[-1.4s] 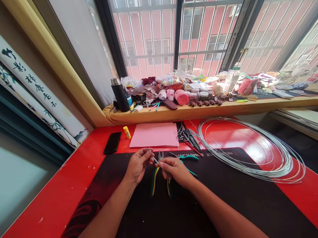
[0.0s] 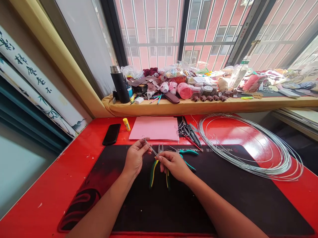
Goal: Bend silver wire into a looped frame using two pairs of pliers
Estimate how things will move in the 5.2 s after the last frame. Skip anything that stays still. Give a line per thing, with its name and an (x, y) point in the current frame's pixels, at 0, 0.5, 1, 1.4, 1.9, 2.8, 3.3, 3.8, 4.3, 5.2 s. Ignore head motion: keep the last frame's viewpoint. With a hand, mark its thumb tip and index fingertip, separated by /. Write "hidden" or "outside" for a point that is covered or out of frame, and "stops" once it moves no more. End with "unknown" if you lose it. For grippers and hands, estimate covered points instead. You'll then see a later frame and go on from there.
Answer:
short bent silver wire: (154, 151) (154, 151) (154, 149) (154, 150) (152, 149) (154, 149) (155, 151) (155, 153) (158, 145) (161, 150)
left hand: (151, 144)/(149, 138) (155, 147)/(154, 145) (157, 148)/(156, 146) (157, 148)/(156, 146) (153, 145)/(153, 143) (155, 146)/(155, 144) (155, 146)/(156, 145) (151, 151)/(151, 151) (153, 147)/(153, 150) (156, 153)/(159, 154)
right hand: (157, 156)/(155, 161) (158, 156)/(156, 162) (158, 156)/(160, 164) (158, 157)/(159, 164) (158, 156)/(157, 163) (157, 158)/(157, 165) (159, 155)/(160, 163) (163, 149)/(164, 158) (170, 142)/(165, 144) (170, 144)/(169, 148)

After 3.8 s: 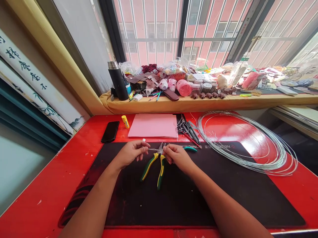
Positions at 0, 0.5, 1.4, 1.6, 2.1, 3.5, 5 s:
short bent silver wire: (154, 149) (157, 142) (160, 147) (160, 147) (159, 147) (158, 147) (147, 134)
teal-handled needle-nose pliers: (186, 149) (186, 149) (186, 149) (186, 149) (186, 149) (186, 149) (176, 152)
left hand: (150, 148)/(150, 148) (152, 144)/(152, 147) (156, 150)/(159, 151) (155, 149)/(158, 151) (154, 149)/(156, 151) (155, 150)/(156, 150) (143, 139)/(147, 140)
right hand: (162, 146)/(164, 155) (170, 139)/(164, 141) (169, 141)/(169, 145) (170, 142)/(168, 145) (168, 142)/(166, 145) (167, 142)/(163, 145) (180, 155)/(175, 149)

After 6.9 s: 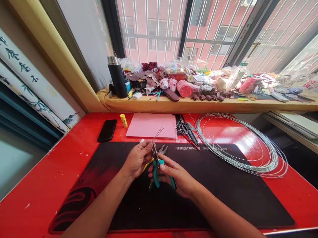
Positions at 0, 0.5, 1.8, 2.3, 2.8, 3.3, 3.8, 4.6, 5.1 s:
short bent silver wire: (155, 138) (153, 136) (157, 143) stops
teal-handled needle-nose pliers: (158, 163) (169, 156) (169, 158) stops
right hand: (160, 166)/(152, 154) (165, 158)/(162, 147) (165, 163)/(161, 150) (165, 164)/(161, 151) (167, 164)/(161, 152) (166, 166)/(160, 153) (166, 166)/(160, 153) (166, 168)/(160, 155) (166, 165)/(162, 152)

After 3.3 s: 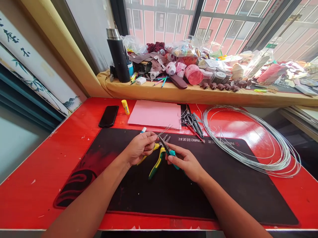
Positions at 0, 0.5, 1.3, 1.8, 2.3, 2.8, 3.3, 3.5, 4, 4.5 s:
left hand: (159, 136)/(155, 140) (160, 137)/(157, 141) (160, 138)/(155, 142) (159, 136)/(160, 142) (160, 137)/(158, 144) (159, 139)/(161, 145) (161, 138)/(162, 145) (162, 137)/(161, 145) (159, 135)/(160, 140) (160, 137)/(163, 140)

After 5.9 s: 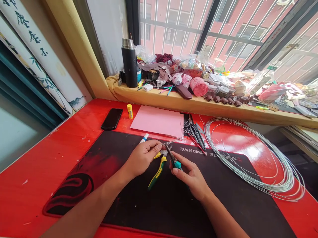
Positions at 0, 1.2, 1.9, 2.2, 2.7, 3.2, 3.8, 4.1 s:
left hand: (165, 145)/(166, 149) (161, 144)/(161, 154) (160, 146)/(160, 154) (162, 145)/(161, 152) (161, 147)/(161, 154) (158, 146)/(159, 154) (159, 144)/(161, 146) (160, 145)/(162, 148)

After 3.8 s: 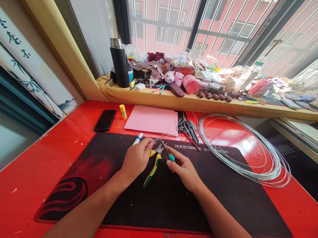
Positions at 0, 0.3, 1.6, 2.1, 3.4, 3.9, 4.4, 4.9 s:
teal-handled needle-nose pliers: (170, 157) (171, 156) (176, 154) (178, 153) (177, 155) (174, 156) (175, 159) (176, 159)
right hand: (167, 161)/(164, 146) (167, 159)/(165, 145) (173, 158)/(170, 143) (175, 156)/(172, 141) (174, 157)/(170, 143) (171, 161)/(168, 145) (172, 162)/(166, 147) (172, 163)/(166, 148)

